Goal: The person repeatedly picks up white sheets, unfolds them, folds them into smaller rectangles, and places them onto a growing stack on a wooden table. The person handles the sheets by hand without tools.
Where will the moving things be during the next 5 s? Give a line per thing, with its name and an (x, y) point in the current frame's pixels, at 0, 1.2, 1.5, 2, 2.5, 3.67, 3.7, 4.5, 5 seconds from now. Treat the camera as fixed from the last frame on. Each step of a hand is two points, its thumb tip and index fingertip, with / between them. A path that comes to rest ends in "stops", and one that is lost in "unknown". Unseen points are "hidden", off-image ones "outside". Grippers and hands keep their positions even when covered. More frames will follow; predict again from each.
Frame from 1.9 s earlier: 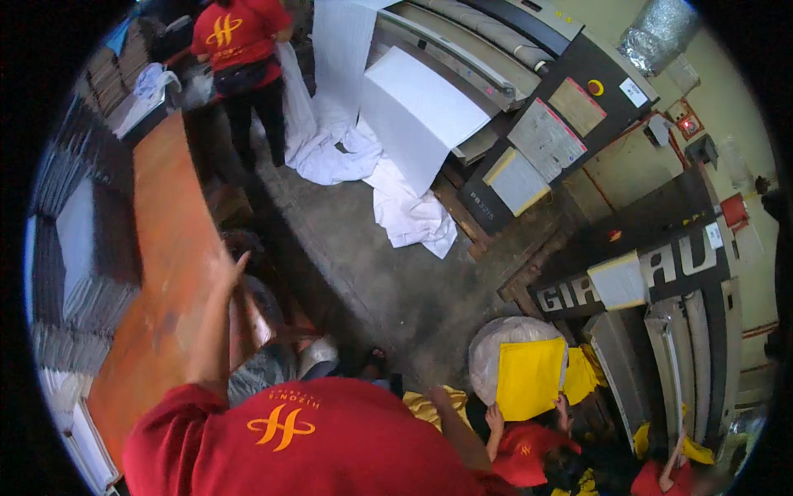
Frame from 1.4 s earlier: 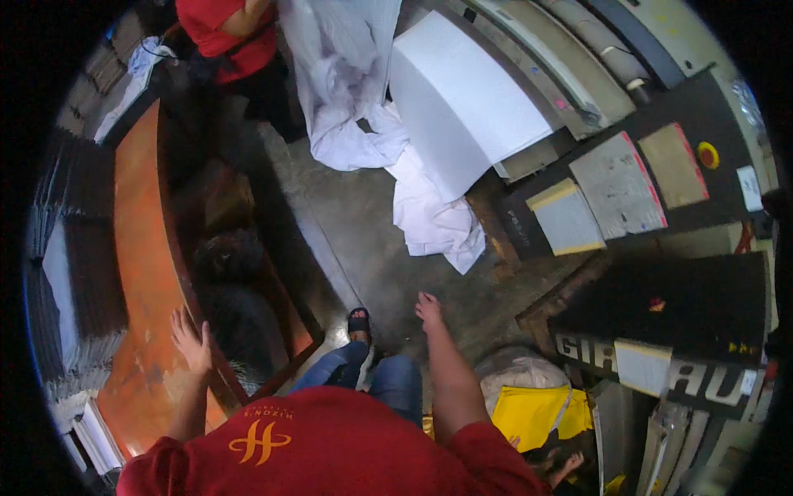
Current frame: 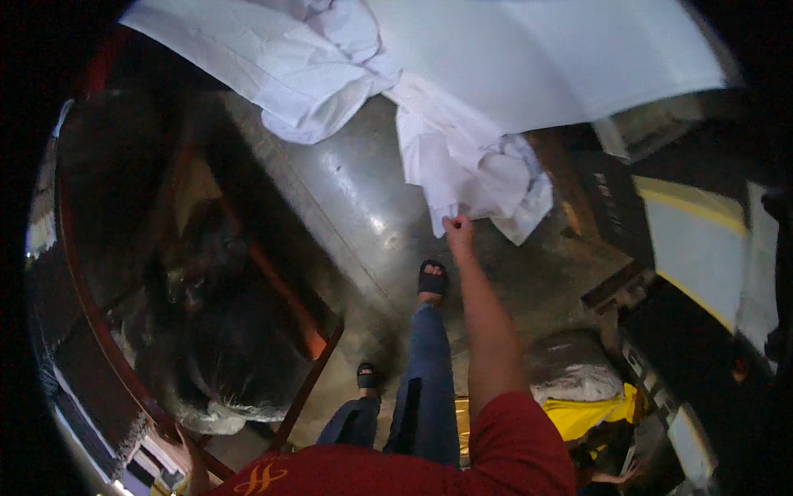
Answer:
white sheet: (468, 171) outside outside outside outside outside outside outside outside
left hand: (176, 423)/(157, 422) outside outside outside outside outside outside outside outside
right hand: (441, 215)/(450, 220) outside outside outside outside outside outside outside outside

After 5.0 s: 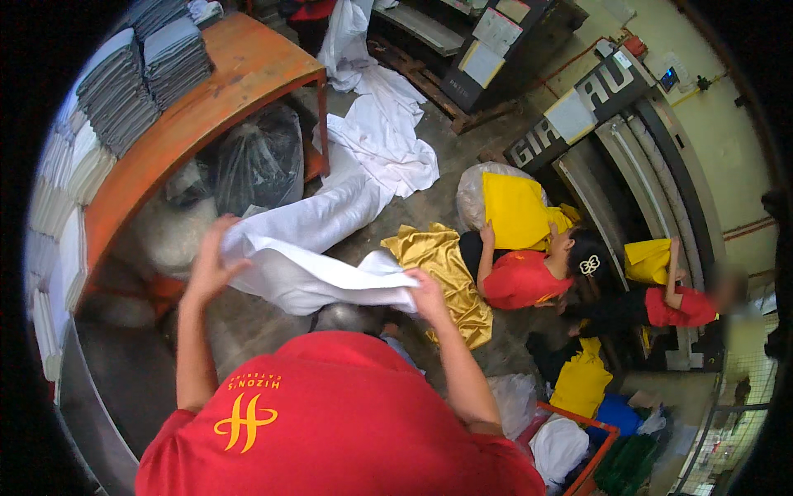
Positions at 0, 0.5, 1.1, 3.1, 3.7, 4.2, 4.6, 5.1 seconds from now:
white sheet: (310, 248) (320, 240) (276, 278) (213, 380) (223, 315) (391, 275) (494, 281) (399, 250)
left hand: (244, 261)/(235, 220) (302, 316)/(305, 311) (190, 365)/(182, 364) unknown
right hand: (405, 289)/(400, 276) (312, 315)/(311, 305) (348, 288)/(335, 285) (272, 235)/(272, 231) (360, 207)/(360, 201) (490, 339)/(470, 332) (748, 284)/(751, 272) (605, 278)/(607, 274)

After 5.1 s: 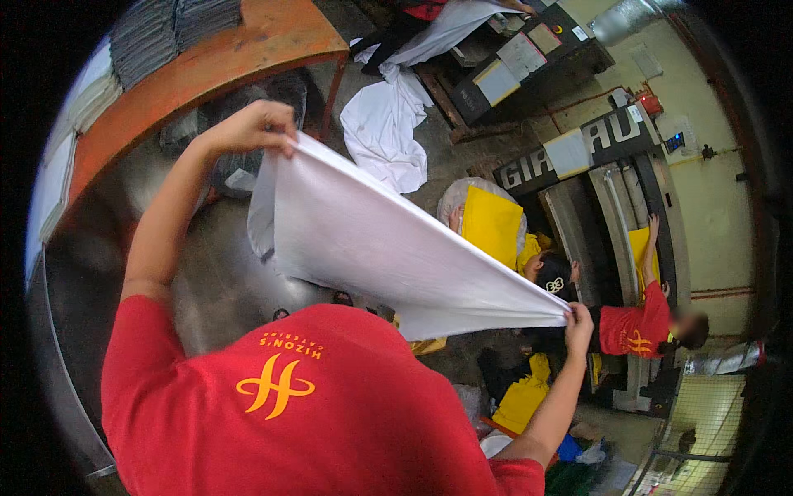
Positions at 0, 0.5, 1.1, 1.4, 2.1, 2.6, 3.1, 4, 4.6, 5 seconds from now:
white sheet: (384, 248) (311, 212) (360, 209) (392, 228) (231, 257) (214, 177) (317, 193) (401, 216) (459, 219) (420, 216)
left hand: (289, 159)/(283, 142) (149, 107)/(140, 108) (185, 192)/(183, 189) (228, 235)/(225, 234) (323, 244)/(336, 232) unknown
right hand: (569, 312)/(572, 309) (471, 300)/(466, 295) (586, 114)/(590, 108) (581, 118)/(580, 100) (365, 262)/(356, 257) (317, 236)/(315, 232) (456, 175)/(455, 171) (492, 175)/(496, 168) (519, 153)/(521, 147) (417, 270)/(412, 264)

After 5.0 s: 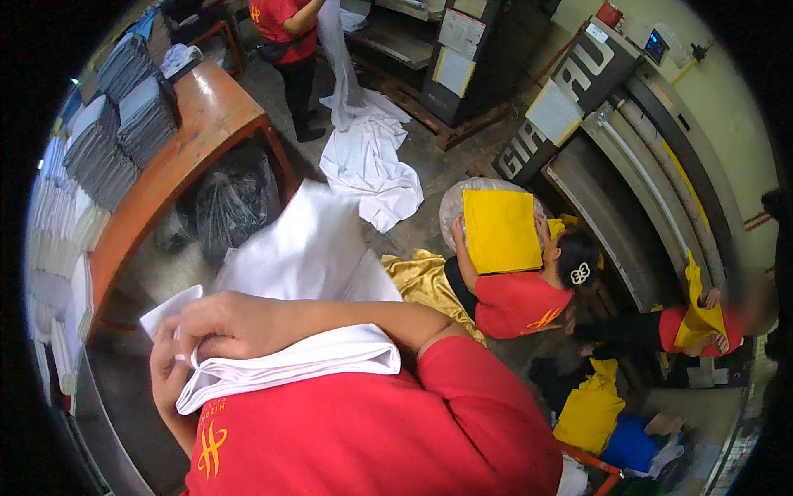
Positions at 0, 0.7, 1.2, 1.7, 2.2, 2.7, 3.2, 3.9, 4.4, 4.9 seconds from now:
white sheet: (297, 279) (252, 345) (150, 321) (140, 381) (166, 397) (150, 324) (161, 229) (175, 236) (153, 207) (149, 192)
left hand: (170, 353)/(164, 339) (143, 327)/(145, 318) (82, 392)/(84, 380) (87, 331)/(86, 331) (112, 330)/(111, 323) (86, 260)/(89, 249) (74, 236)/(75, 228) (93, 251)/(94, 243) (80, 249)/(78, 243) (85, 222)/(83, 218)
right hand: (206, 369)/(193, 365) (182, 299)/(173, 289) (335, 95)/(331, 84) (114, 325)/(105, 319) (120, 341)/(112, 336) (165, 294)/(162, 291) (248, 202)/(246, 197) (242, 213)/(246, 205) (221, 155)/(217, 145) (202, 153)/(199, 140)

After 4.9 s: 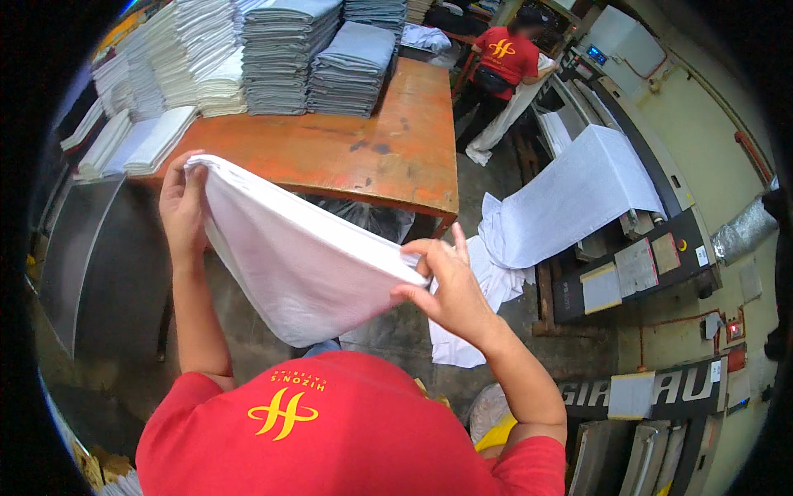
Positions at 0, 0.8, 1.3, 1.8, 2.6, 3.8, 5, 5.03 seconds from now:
white sheet: (304, 260) (371, 165) (421, 121) (411, 152) (403, 164) (402, 158) (402, 149) (402, 148)
left hand: (197, 164)/(199, 152) (314, 119)/(309, 103) (399, 46)/(392, 41) (391, 162)/(387, 143) (372, 148)/(361, 147) (364, 178)/(354, 170) (359, 204)/(358, 195) (358, 203)/(356, 195)
right hand: (398, 293)/(407, 272) (455, 161)/(456, 156) (494, 86)/(498, 85) (451, 154)/(463, 148) (445, 174)/(457, 178) (441, 209)/(459, 203) (414, 167)/(416, 160) (410, 167)/(413, 161)

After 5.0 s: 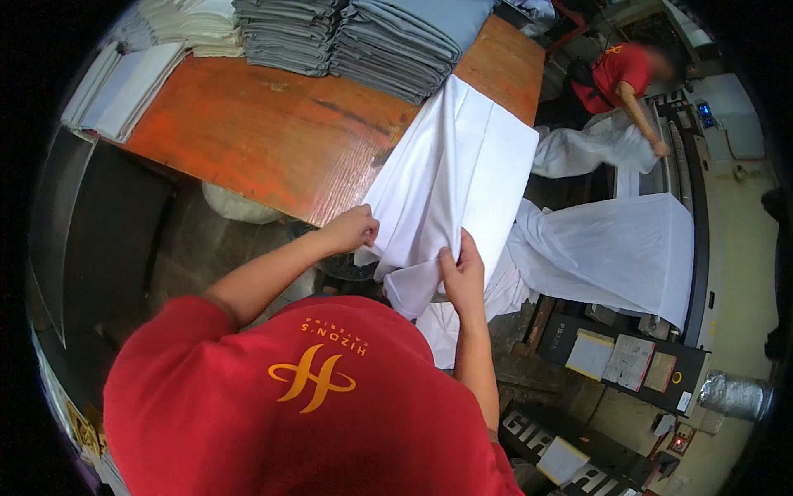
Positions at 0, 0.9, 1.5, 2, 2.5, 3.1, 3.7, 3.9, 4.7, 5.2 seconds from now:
white sheet: (449, 192) (451, 181) (441, 181) (450, 192) (605, 90) (427, 208) (440, 244) (428, 205) (430, 224) (452, 203)
left hand: (368, 243)/(368, 231) (410, 178)/(407, 161) (401, 135)/(386, 130) (459, 82)/(440, 96) outside (301, 220)/(303, 216) (296, 173)/(300, 150) (344, 145)/(344, 129) (365, 207)/(360, 164) (414, 115)/(408, 45)
right hand: (448, 248)/(456, 227) (495, 216)/(503, 217) (501, 185)/(491, 189) (552, 174)/(546, 174) (700, 199)/(681, 186) (461, 308)/(457, 299) (503, 292)/(511, 275) (512, 223)/(513, 208) (476, 267)/(486, 253) (568, 210)/(560, 201)

